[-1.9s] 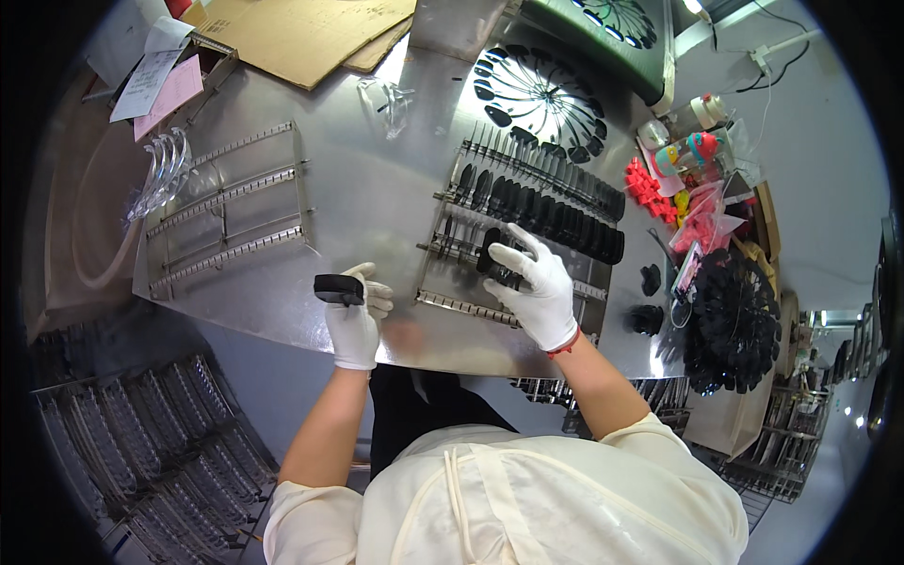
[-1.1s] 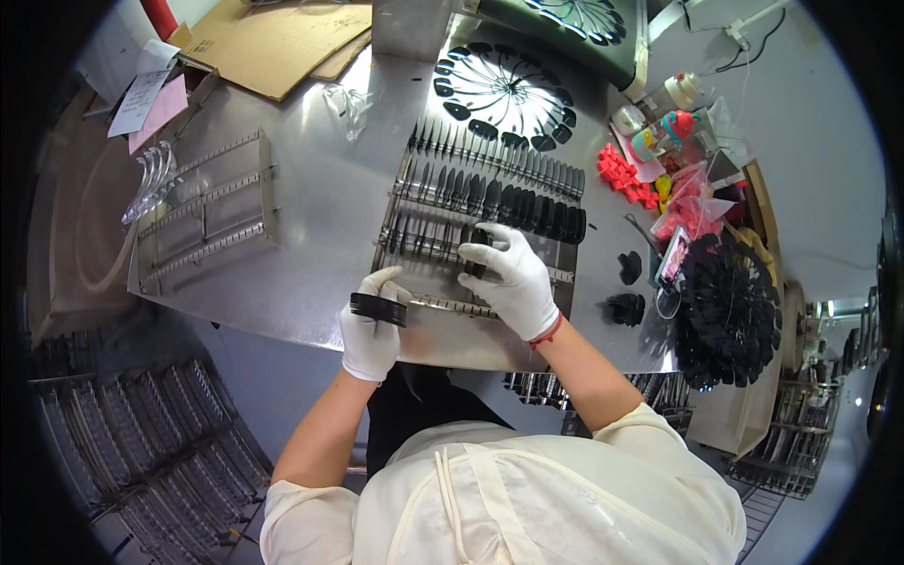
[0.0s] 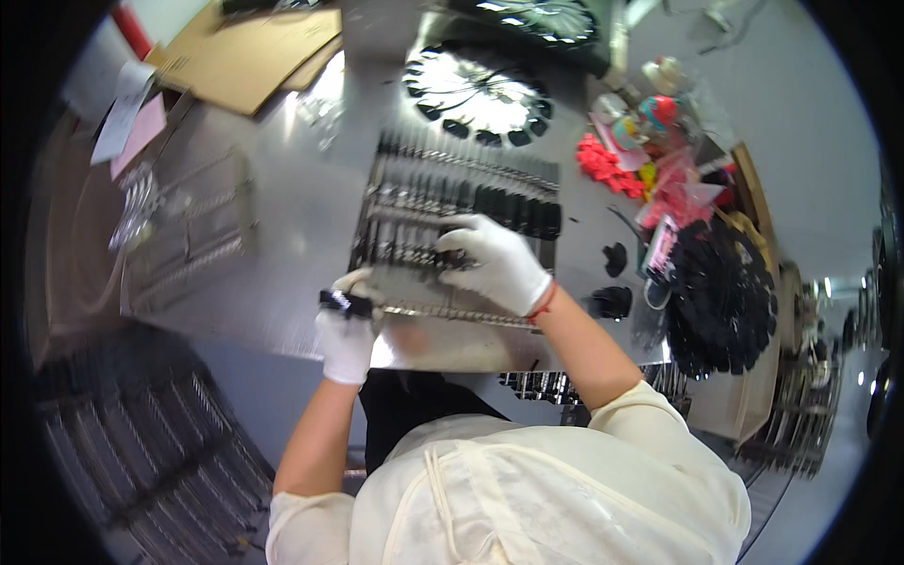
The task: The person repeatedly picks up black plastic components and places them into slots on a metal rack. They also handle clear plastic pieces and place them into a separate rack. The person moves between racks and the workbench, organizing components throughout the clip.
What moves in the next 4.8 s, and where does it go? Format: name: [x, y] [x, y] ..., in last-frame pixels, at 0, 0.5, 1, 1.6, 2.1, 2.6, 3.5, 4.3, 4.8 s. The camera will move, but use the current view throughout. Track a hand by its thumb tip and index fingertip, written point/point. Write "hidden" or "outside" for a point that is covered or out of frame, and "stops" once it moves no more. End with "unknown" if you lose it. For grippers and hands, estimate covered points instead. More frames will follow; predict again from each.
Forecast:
stack of black plastic plates: [346, 304] [380, 339] [411, 340] [425, 331] [462, 256] [469, 261] [487, 269] [522, 267] [488, 263]
small stack of black plastic plates: [455, 258] [449, 315] hidden hidden hidden hidden hidden hidden hidden
left hand: [368, 290]/[368, 273] [411, 336]/[415, 295] [439, 357]/[448, 346] [452, 351]/[456, 352] [405, 284]/[396, 222] [395, 279]/[391, 215] [395, 279]/[386, 216] [420, 284]/[410, 217] [445, 308]/[452, 240]
right hand: [450, 275]/[443, 248] [432, 340]/[430, 298] [434, 378]/[413, 301] [434, 359]/[417, 312] [453, 272]/[449, 241] [464, 285]/[459, 262] [484, 288]/[479, 277] [510, 293]/[509, 264] [521, 301]/[516, 266]

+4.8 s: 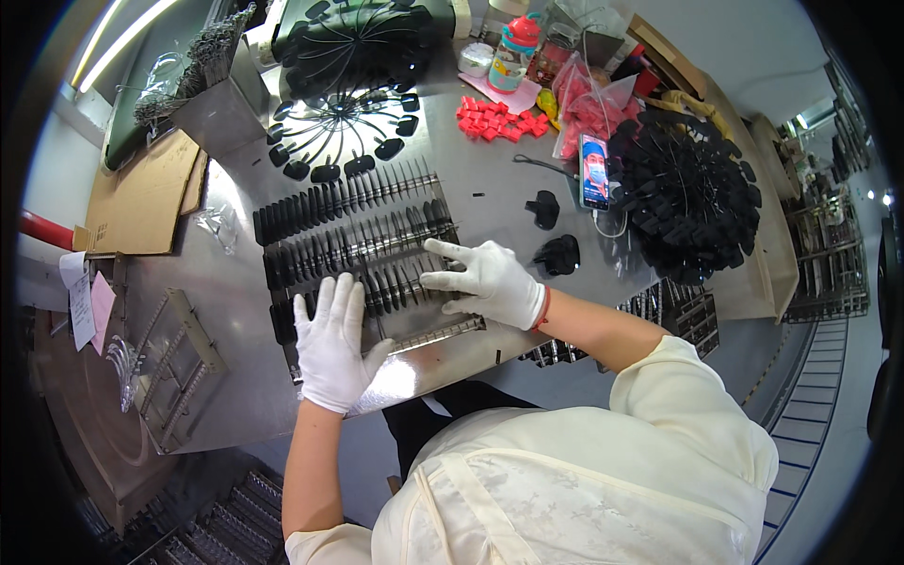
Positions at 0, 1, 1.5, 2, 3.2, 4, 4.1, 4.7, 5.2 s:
slotted metal rack with black parts: [367, 268] [360, 259] [364, 274] [358, 280] [352, 280] [372, 271] [374, 271] [398, 271] [389, 267]
thin metal rod: hidden hidden [72, 157] [270, 310] [403, 309] [185, 314] [171, 320] [236, 280] [249, 296]
left hand: [384, 344]/[356, 285] [175, 198]/[162, 196] [75, 157]/[82, 130] [253, 305]/[270, 312] [407, 286]/[431, 296] [178, 312]/[192, 310] [163, 311]/[179, 311] [204, 259]/[214, 268] [214, 291]/[231, 290]
right hand: [455, 306]/[429, 279] [479, 312]/[479, 263] [479, 341]/[490, 297] [467, 346]/[476, 303] [442, 348]/[458, 320] [471, 346]/[485, 319] [475, 344]/[483, 318] [514, 333]/[510, 299] [510, 318]/[512, 288]

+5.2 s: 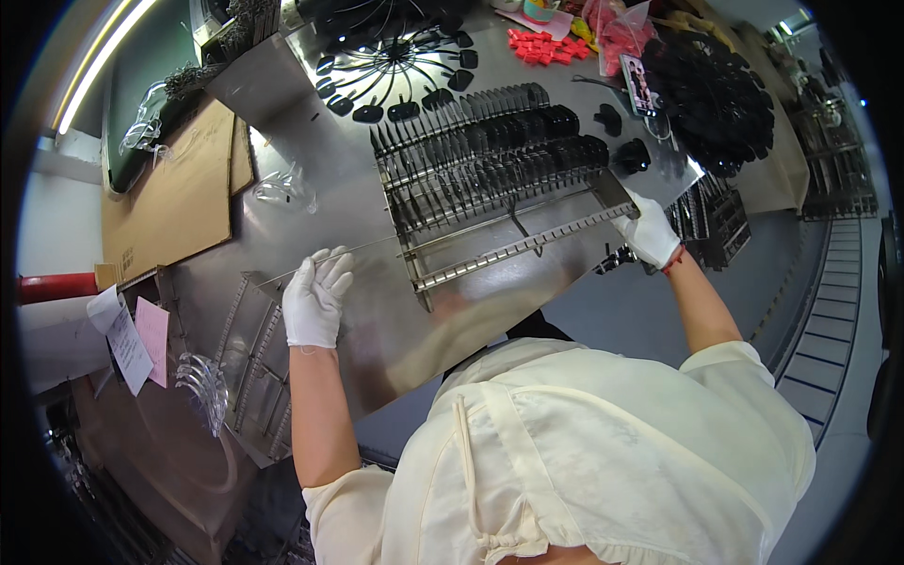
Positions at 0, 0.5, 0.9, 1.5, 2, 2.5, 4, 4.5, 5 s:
slotted metal rack with black parts: [497, 186] [480, 190] [476, 192] [465, 202] [453, 206] [471, 214] stops
thin metal rod: [346, 251] [366, 243] [402, 235] hidden hidden hidden hidden hidden hidden
spoked wheels of black plastic parts: [395, 68] [395, 68] [395, 68] [395, 68] [395, 68] [395, 68] [381, 84] [403, 136] [451, 128]
left hand: [303, 258]/[323, 252] [337, 230]/[362, 248] [326, 233]/[342, 235] [354, 256]/[360, 245] [379, 289]/[372, 269] [517, 229]/[500, 178] [337, 207]/[319, 184] [450, 169]/[470, 123] [568, 212]/[545, 125]
right hand: [614, 213]/[608, 188] [600, 220]/[595, 192] [592, 224]/[589, 197] [572, 244]/[571, 218] [555, 220]/[559, 214] [480, 50]/[481, 52] [458, 78]/[449, 29] [497, 167]/[484, 115] [556, 134]/[546, 142]

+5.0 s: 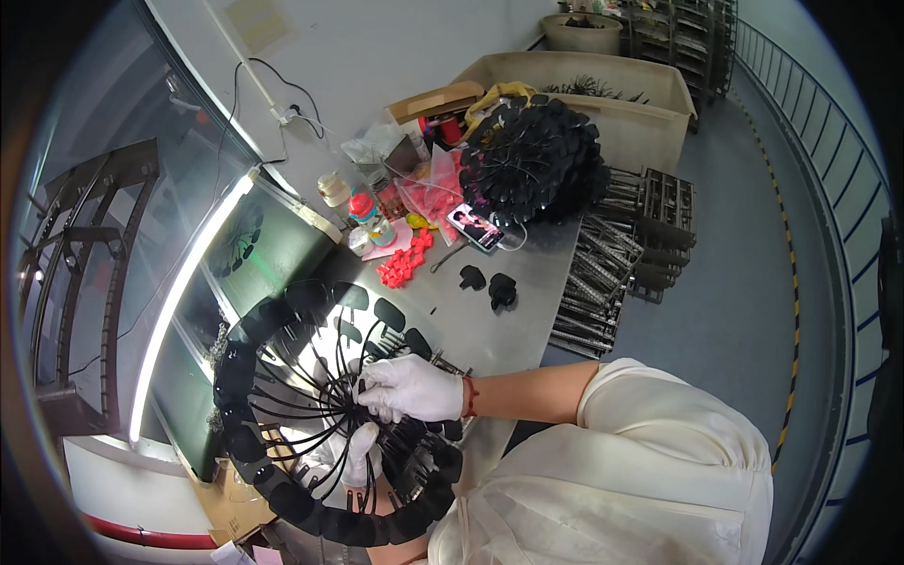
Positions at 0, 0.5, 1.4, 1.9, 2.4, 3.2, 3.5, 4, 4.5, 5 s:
spoked wheels of black plastic parts: [343, 405] [386, 366] [365, 385] [334, 395] [341, 400] [340, 404] [312, 448] [373, 497] [359, 512] [327, 476]
single spoked wheel of black plastic parts: hidden hidden hidden [522, 155] [503, 125] [334, 402] [310, 445] [375, 495] [361, 508] [322, 476]
left hand: [373, 436]/[362, 386] [424, 383]/[381, 315] [424, 393]/[377, 341] [363, 393]/[328, 360] [361, 393]/[322, 362] [358, 415]/[324, 366] [347, 466]/[300, 421] [399, 503]/[365, 457] [402, 504]/[372, 454] [349, 512]/[324, 451]
right hand: [360, 395]/[364, 398] [400, 349]/[401, 355] [363, 354]/[378, 359] [510, 176]/[511, 171] [516, 139]/[516, 121] [391, 407]/[352, 380] [366, 419]/[340, 409] [413, 417]/[407, 425] [343, 398]/[316, 386] [377, 354]/[345, 357]

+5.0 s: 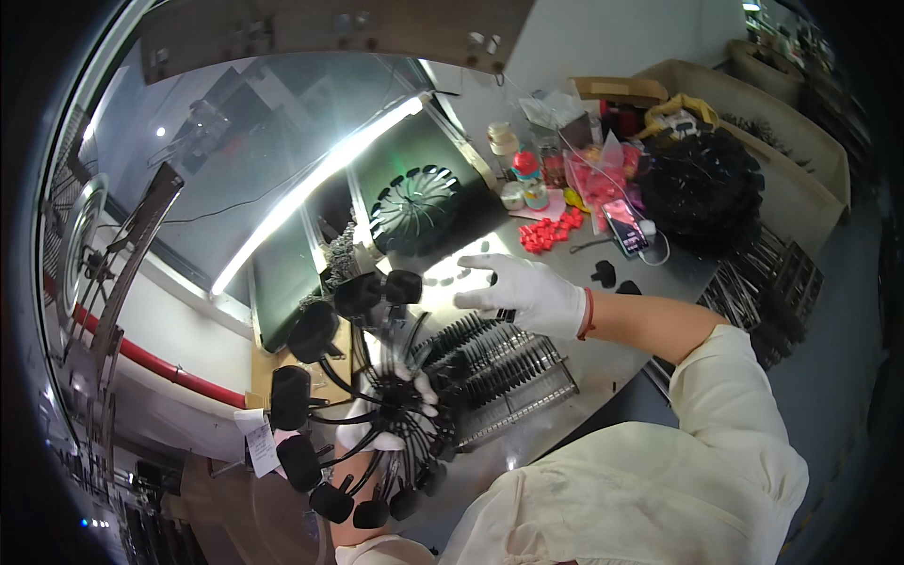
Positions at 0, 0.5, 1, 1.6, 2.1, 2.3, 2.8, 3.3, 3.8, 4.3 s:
spoked wheels of black plastic parts: [391, 400] [396, 416] [385, 415] [360, 409] [398, 418] [416, 389] [419, 408] [353, 397] [353, 390] [400, 369]
left hand: [399, 441]/[405, 378] [418, 435]/[410, 372] [393, 379]/[422, 376] [375, 407]/[389, 376] [421, 422]/[448, 386] [423, 390]/[383, 327] [451, 416]/[451, 362] [342, 379]/[333, 350] [354, 413]/[354, 360] [392, 364]/[405, 335]
right hand: [493, 310]/[463, 302] [556, 379]/[555, 382] [408, 323]/[375, 300] [462, 321]/[431, 316] [418, 321]/[408, 309] [533, 371]/[523, 365] [442, 332]/[436, 312] [599, 271]/[596, 268] [561, 283]/[565, 256] [452, 342]/[447, 335]

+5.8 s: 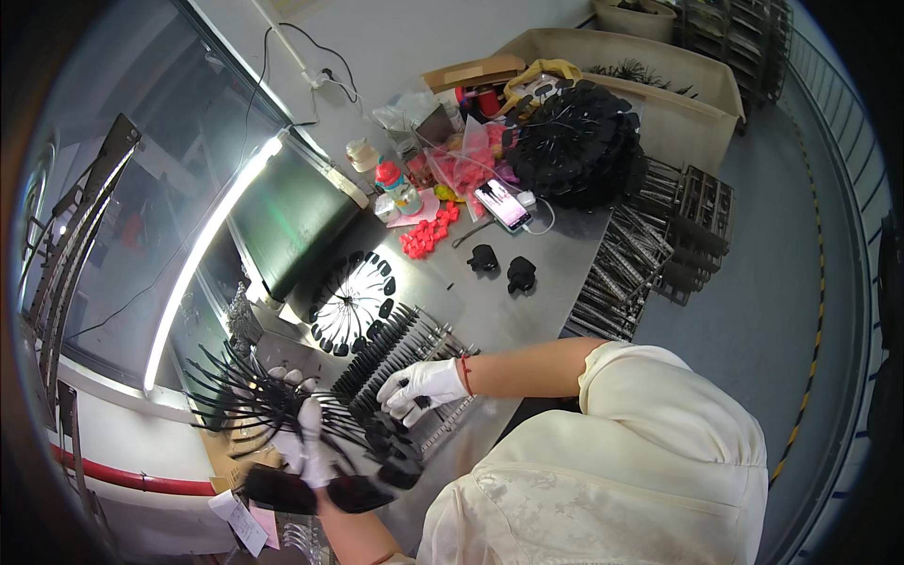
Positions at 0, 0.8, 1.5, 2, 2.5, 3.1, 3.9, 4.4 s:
spoked wheels of black plastic parts: [290, 407] [361, 360] [365, 357] [368, 344] [267, 367] hidden hidden hidden
handful of black plastic plates: [403, 403] [434, 407] [459, 410] [467, 405] [497, 376] [486, 360] [426, 446] [431, 437]
left hand: [295, 398]/[277, 369] [398, 368]/[317, 315] [387, 359]/[367, 306] [387, 367]/[383, 319] [287, 334]/[280, 319] [459, 369]/[480, 383] [443, 451]/[449, 440] [424, 470]/[441, 457]
right hand: [390, 406]/[378, 400] [403, 407]/[392, 410] [439, 392]/[420, 408] [457, 406]/[436, 411] [480, 387]/[468, 376] [480, 368]/[472, 364] [433, 463]/[410, 436] [435, 442]/[413, 427]

